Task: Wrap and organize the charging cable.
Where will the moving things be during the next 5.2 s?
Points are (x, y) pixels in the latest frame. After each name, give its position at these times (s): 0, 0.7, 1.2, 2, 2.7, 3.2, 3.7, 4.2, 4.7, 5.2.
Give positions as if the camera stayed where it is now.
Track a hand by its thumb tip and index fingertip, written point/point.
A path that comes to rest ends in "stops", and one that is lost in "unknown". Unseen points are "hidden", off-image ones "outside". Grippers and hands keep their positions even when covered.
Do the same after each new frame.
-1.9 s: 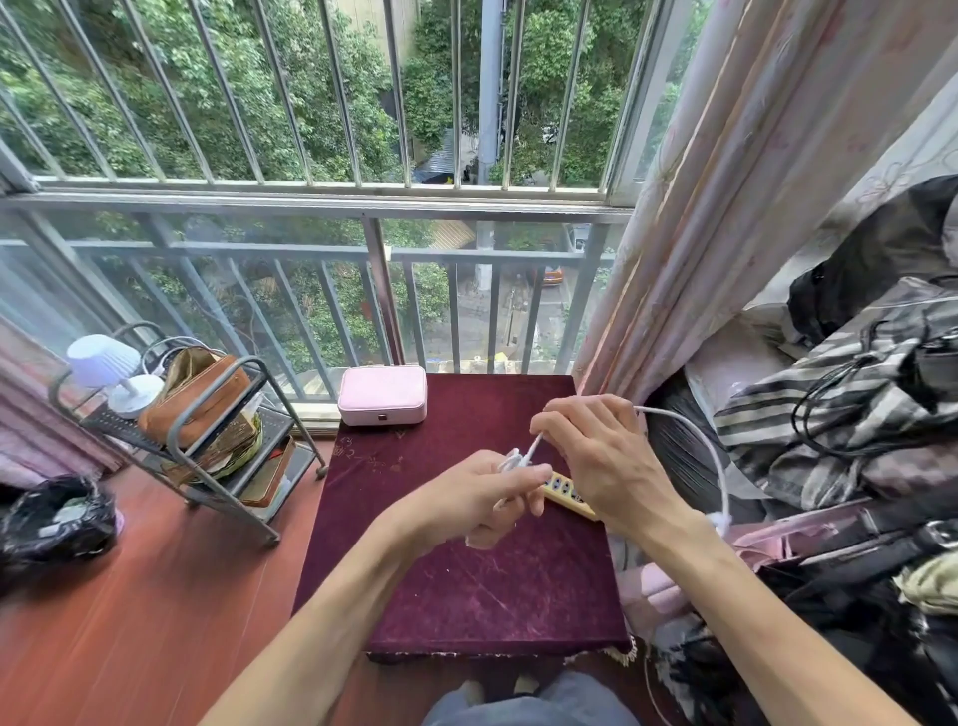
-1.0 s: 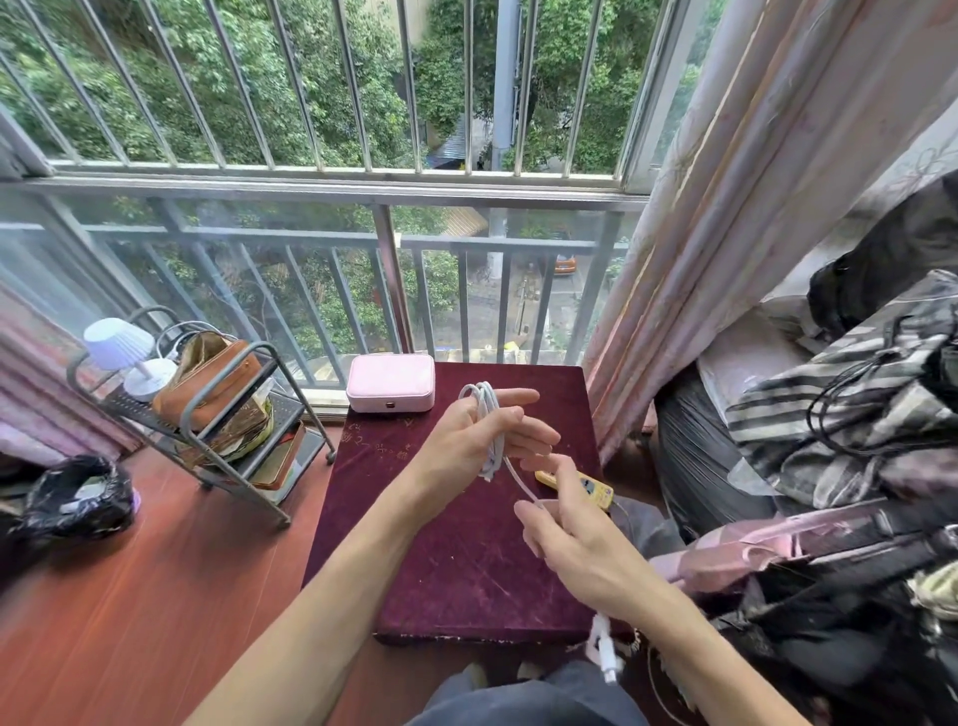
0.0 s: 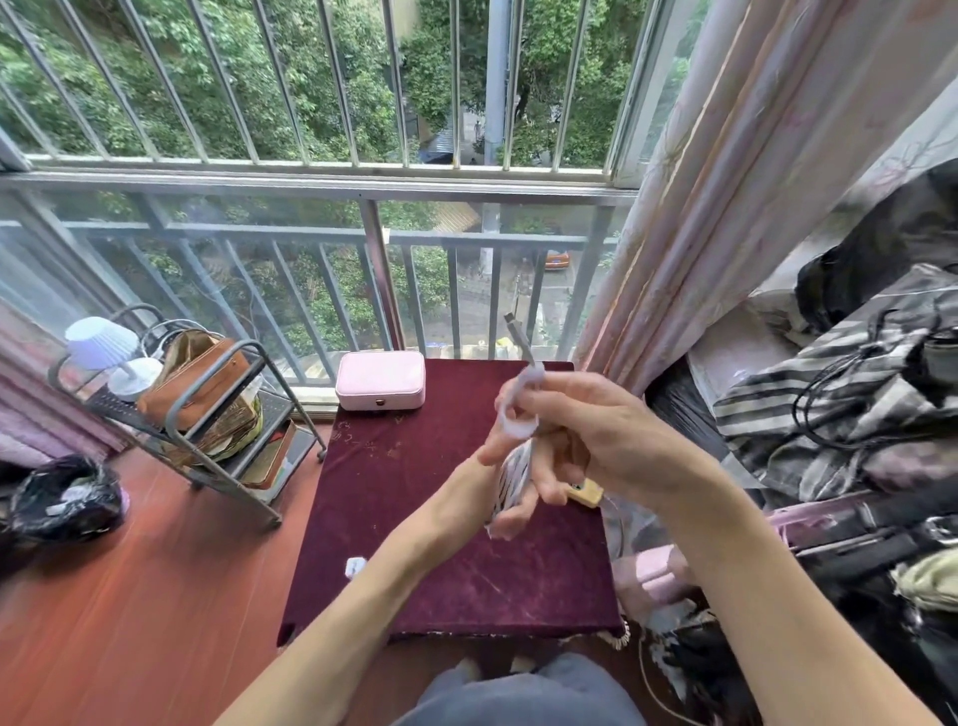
white charging cable with strap: (513, 464) (505, 433) (507, 421) (536, 462) (512, 450) (535, 441) (544, 457) (552, 471) (533, 477) (522, 498)
left hand: (511, 395)/(563, 455) (496, 401)/(447, 457) (506, 385)/(521, 450) (534, 471)/(503, 484) (481, 386)/(492, 457) (520, 383)/(546, 440) (543, 410)/(522, 476) (530, 428)/(561, 485) (508, 428)/(555, 463) (503, 438)/(503, 514)
right hand: (516, 396)/(498, 416) (520, 416)/(499, 405) (523, 410)/(512, 374) (543, 424)/(527, 366) (537, 443)/(535, 435) (533, 456)/(530, 451) (533, 455)/(557, 404) (566, 475)/(528, 426) (514, 495)/(505, 417) (522, 450)/(525, 447)

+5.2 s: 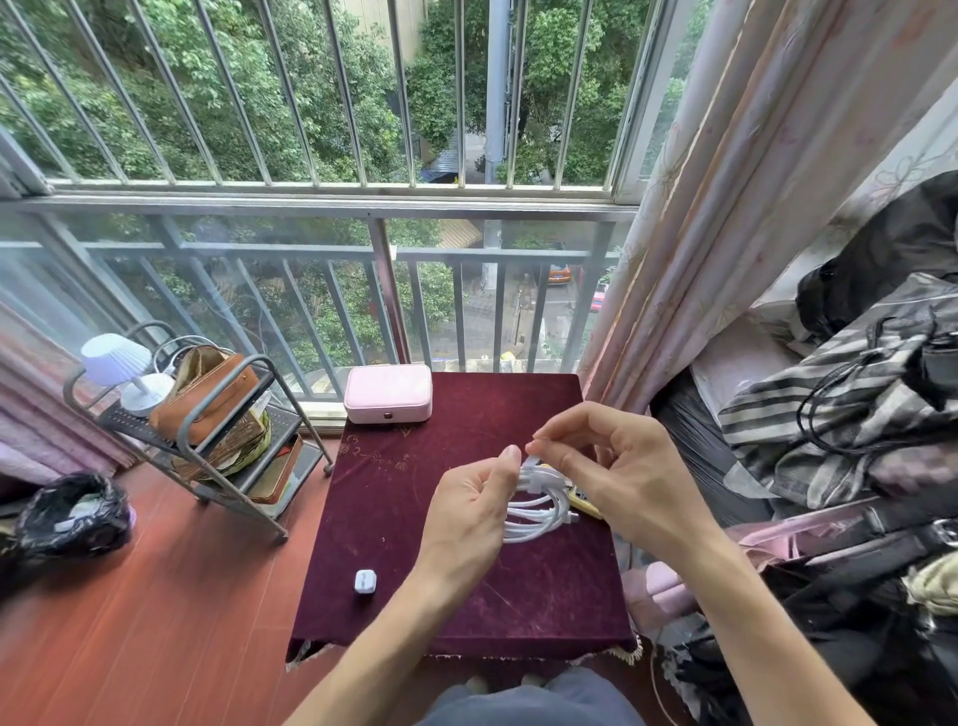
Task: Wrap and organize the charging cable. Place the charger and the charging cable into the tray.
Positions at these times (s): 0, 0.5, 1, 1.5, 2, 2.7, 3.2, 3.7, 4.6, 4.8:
white charging cable with strap: (536, 500) (529, 489) (534, 502) (511, 503) (543, 600) (564, 642) (537, 602) (360, 688) (2, 636) outside
small white charger plug: (365, 582) (365, 582) (365, 582) (365, 582) (365, 582) (380, 575) (372, 699) outside outside outside
left hand: (516, 443)/(517, 517) (498, 433)/(545, 463) (505, 447)/(502, 499) (468, 471)/(481, 518) (436, 599)/(434, 605) (394, 577)/(386, 586) (378, 694)/(381, 708) outside outside outside
right hand: (534, 454)/(538, 450) (529, 485)/(529, 477) (533, 468)/(536, 440) (521, 514)/(526, 496) (553, 582)/(541, 613) (571, 633)/(567, 658) (541, 589)/(544, 614) (360, 674)/(374, 696) outside/(31, 646) outside

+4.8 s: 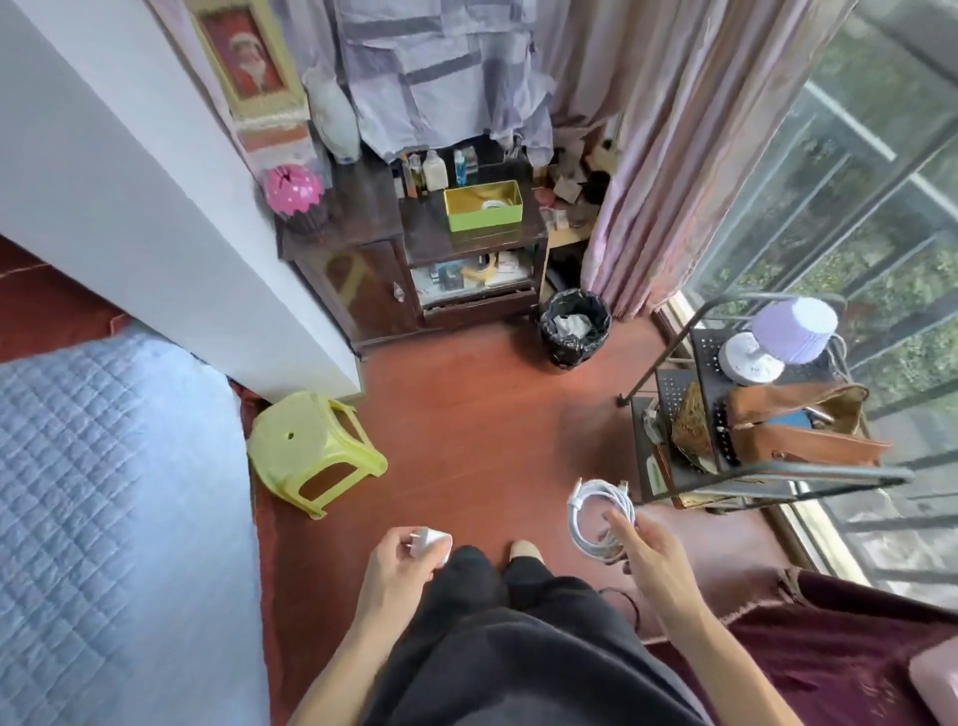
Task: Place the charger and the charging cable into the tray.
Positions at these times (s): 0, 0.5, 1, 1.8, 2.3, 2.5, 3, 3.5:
white charging cable with strap: (600, 518) (516, 355) (517, 257) (514, 152) (497, 156) (494, 169) (493, 202) (493, 197)
small white charger plug: (431, 545) (369, 378) (399, 253) (423, 169) (432, 143) (438, 156) (448, 170) (451, 163)
left hand: (444, 550)/(431, 546) (381, 376)/(379, 390) (411, 253)/(403, 261) (432, 172)/(423, 178) (441, 142)/(433, 156) (446, 158)/(437, 168) (455, 174)/(447, 179) (457, 167)/(454, 172)
right hand: (609, 512)/(605, 545) (523, 351)/(515, 374) (518, 248)/(513, 270) (520, 150)/(516, 162) (503, 150)/(503, 160) (498, 165)/(500, 174) (497, 202)/(501, 206) (501, 191)/(510, 197)

